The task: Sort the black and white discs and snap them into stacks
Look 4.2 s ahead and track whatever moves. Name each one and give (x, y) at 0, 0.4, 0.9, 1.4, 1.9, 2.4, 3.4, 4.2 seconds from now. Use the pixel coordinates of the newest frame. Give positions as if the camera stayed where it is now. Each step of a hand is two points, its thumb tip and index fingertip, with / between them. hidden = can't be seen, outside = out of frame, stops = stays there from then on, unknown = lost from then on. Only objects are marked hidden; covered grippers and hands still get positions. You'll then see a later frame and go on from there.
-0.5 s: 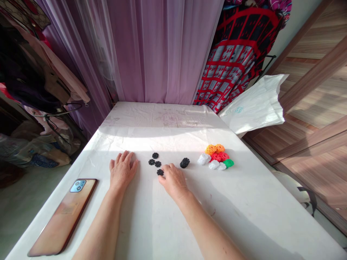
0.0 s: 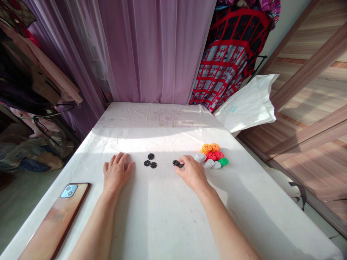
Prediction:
black notched disc: (153, 165) (153, 165) (153, 165) (153, 165) (153, 165) (153, 165) (182, 159) (181, 161)
right hand: (176, 167)/(176, 162) (184, 162)/(185, 158) (190, 165)/(183, 161) (184, 168)/(180, 155) (183, 166)/(178, 160) (154, 170)/(155, 164) (182, 162)/(182, 159) (184, 169)/(184, 165)

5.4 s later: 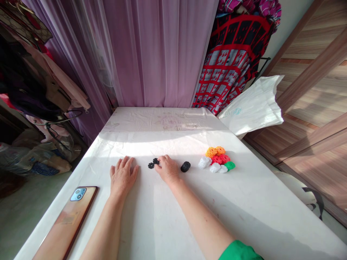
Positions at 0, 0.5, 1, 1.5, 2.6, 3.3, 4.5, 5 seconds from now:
black notched disc: (156, 161) (158, 167) (188, 162) (187, 164) hidden hidden hidden hidden
black notched disc: hidden (154, 162) (154, 162) (154, 162) (157, 167) (187, 163) hidden hidden
black notched disc: (151, 165) (151, 165) (151, 165) (151, 165) (151, 165) (151, 165) (167, 172) (189, 162)
right hand: (157, 164)/(157, 161) (158, 169)/(158, 166) (189, 164)/(187, 160) (188, 165)/(187, 159) (157, 170)/(159, 167) (189, 164)/(189, 162) (167, 174)/(167, 169) (188, 164)/(187, 161)

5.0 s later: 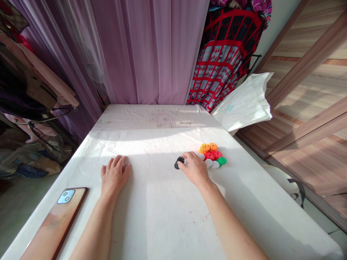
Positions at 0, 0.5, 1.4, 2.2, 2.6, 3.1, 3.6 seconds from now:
stack of black discs: (178, 165) (178, 165) (179, 162) (188, 150) (191, 150) stops
left hand: (127, 164)/(124, 158) (143, 167)/(144, 159) (172, 170)/(171, 156) (183, 156)/(181, 143) (187, 155)/(186, 143) (184, 154)/(188, 147) (179, 158)/(185, 149)
right hand: (181, 162)/(180, 158) (191, 174)/(185, 172) (188, 176)/(182, 176) (194, 178)/(187, 179) stops

